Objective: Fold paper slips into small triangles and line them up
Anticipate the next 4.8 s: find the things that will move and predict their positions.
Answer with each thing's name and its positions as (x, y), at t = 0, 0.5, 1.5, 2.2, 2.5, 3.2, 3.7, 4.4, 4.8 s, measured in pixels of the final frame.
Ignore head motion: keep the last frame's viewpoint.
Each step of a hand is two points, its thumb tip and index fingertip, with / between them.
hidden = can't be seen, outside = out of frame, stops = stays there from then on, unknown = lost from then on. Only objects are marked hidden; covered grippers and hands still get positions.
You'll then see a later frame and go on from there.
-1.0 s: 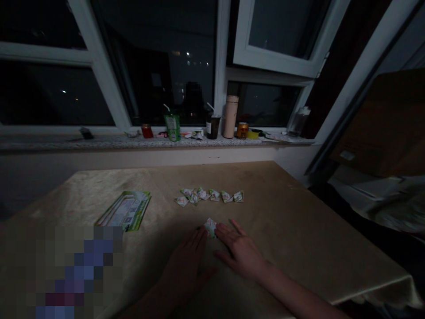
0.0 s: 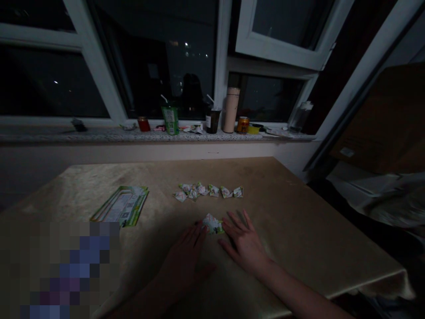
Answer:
folded green and white paper slip: (212, 224) (211, 224) (210, 225) (212, 226) (212, 227) (213, 233) (213, 232) (211, 230) (210, 229)
left hand: (213, 265)/(208, 230) (212, 263)/(208, 230) (202, 228)/(203, 221) (202, 231)/(204, 221) (202, 232)/(205, 227) (198, 236)/(204, 234) (195, 242)/(211, 232) (215, 272)/(226, 248) (215, 280)/(226, 245)
right hand: (222, 240)/(219, 226) (222, 238)/(216, 227) (223, 237)/(217, 227) (224, 230)/(223, 227) (222, 230)/(221, 229) (224, 235)/(221, 231) (222, 235)/(222, 236) (222, 233)/(226, 234) (222, 231)/(224, 230)

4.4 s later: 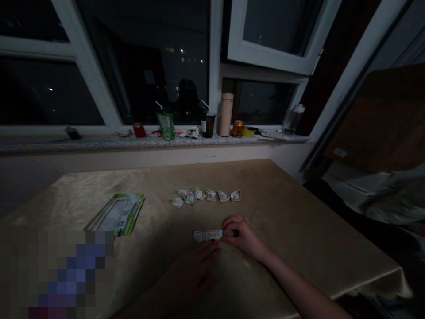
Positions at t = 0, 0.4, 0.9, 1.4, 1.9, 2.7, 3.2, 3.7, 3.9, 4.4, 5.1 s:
left hand: (214, 280)/(224, 254) (213, 288)/(224, 251) (216, 296)/(226, 251) (215, 296)/(226, 250) (218, 298)/(226, 251) (218, 299)/(226, 252) (218, 294)/(225, 251) (203, 254)/(206, 228) (200, 250)/(206, 234) (193, 256)/(202, 244) (196, 249)/(204, 249)
right hand: (220, 239)/(224, 239) (220, 236)/(222, 235) (221, 241)/(220, 207) (221, 241)/(220, 208) (221, 241)/(220, 208) (223, 239)/(220, 209) (223, 240)/(219, 212) (212, 241)/(211, 240) (210, 247)/(208, 238) (213, 244)/(205, 239) (203, 256)/(202, 249)

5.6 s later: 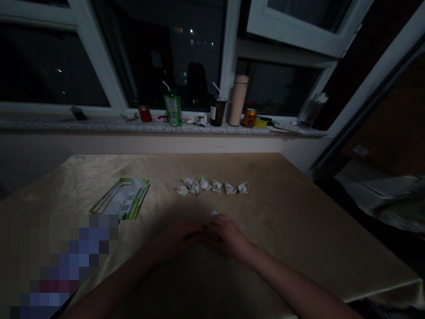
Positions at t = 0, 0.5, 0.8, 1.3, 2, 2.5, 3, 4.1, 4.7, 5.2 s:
folded green and white paper slip: (212, 219) (209, 222) (209, 223) (208, 225) (207, 227) (209, 233) (212, 228) (213, 231) (214, 235) (214, 235)
left hand: (200, 236)/(207, 236) (200, 240)/(203, 234) (200, 238)/(203, 232) (200, 238)/(203, 230) (199, 237)/(205, 229) (198, 238)/(202, 232) (197, 236)/(202, 235) (197, 232)/(207, 227) (199, 239)/(211, 236) (202, 243)/(213, 237)
right hand: (204, 242)/(205, 237) (205, 239)/(204, 235) (204, 239)/(202, 232) (205, 238)/(203, 235) (205, 238)/(203, 235) (207, 234)/(207, 229) (223, 218)/(215, 207) (220, 225)/(216, 223) (219, 232)/(218, 230) (221, 237)/(219, 235)

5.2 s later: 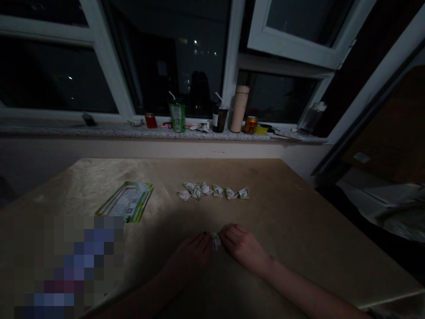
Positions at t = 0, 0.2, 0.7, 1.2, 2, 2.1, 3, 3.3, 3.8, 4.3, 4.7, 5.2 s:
left hand: (203, 248)/(215, 242) (203, 250)/(214, 242) (211, 267)/(219, 243) (210, 269)/(219, 240) (215, 271)/(220, 241) (217, 274)/(221, 240) (216, 277)/(214, 236) (211, 258)/(212, 237) (202, 250)/(212, 249) (201, 251)/(211, 247) (204, 242)/(210, 241) (203, 236)/(210, 228)
right hand: (223, 242)/(220, 240) (227, 243)/(219, 239) (224, 253)/(218, 236) (223, 257)/(215, 235) (220, 256)/(215, 241) (220, 257)/(215, 241) (221, 258)/(215, 241) (220, 254)/(214, 242) (220, 255)/(213, 242) (221, 254)/(214, 246) (225, 245)/(217, 240) (228, 236)/(224, 238)

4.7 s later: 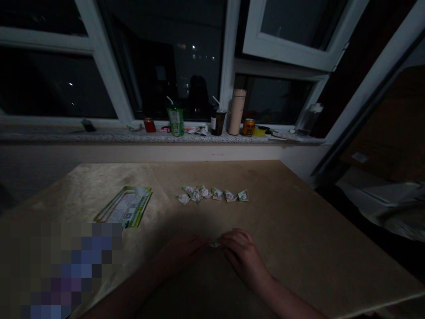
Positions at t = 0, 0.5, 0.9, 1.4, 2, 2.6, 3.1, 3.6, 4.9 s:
left hand: (203, 246)/(209, 245) (202, 240)/(210, 232) (203, 242)/(210, 228) (204, 243)/(210, 229) (211, 281)/(222, 242) (213, 288)/(223, 242) (213, 289)/(224, 243) (215, 289)/(223, 242) (218, 290)/(225, 244)
right hand: (224, 249)/(216, 244) (227, 240)/(223, 242) (227, 238)/(225, 239) (227, 238)/(226, 239) (227, 240)/(225, 239) (228, 247)/(224, 240) (225, 259)/(220, 240) (230, 270)/(220, 241) (227, 261)/(218, 237)

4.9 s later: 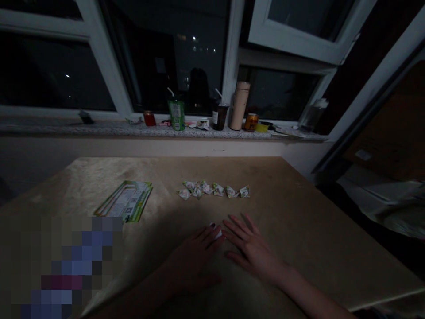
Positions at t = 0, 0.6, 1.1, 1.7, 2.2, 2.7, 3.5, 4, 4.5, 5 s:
folded green and white paper slip: (218, 233) (218, 233) (219, 233) (219, 233) (214, 232) (209, 231) (209, 230) (209, 229) (210, 232) (212, 231)
left hand: (219, 283)/(226, 239) (219, 283)/(226, 239) (218, 282)/(226, 239) (215, 273)/(225, 239) (204, 239)/(204, 235) (203, 240)/(200, 233) (197, 235)/(196, 233) (196, 234)/(197, 232) (200, 237)/(201, 229) (201, 238)/(201, 232)
right hand: (228, 256)/(219, 232) (230, 249)/(219, 234) (232, 246)/(221, 236) (231, 244)/(223, 241) (232, 244)/(223, 238) (218, 249)/(209, 246) (219, 248)/(210, 241) (218, 249)/(210, 242) (221, 241)/(212, 240) (219, 236)/(213, 224)

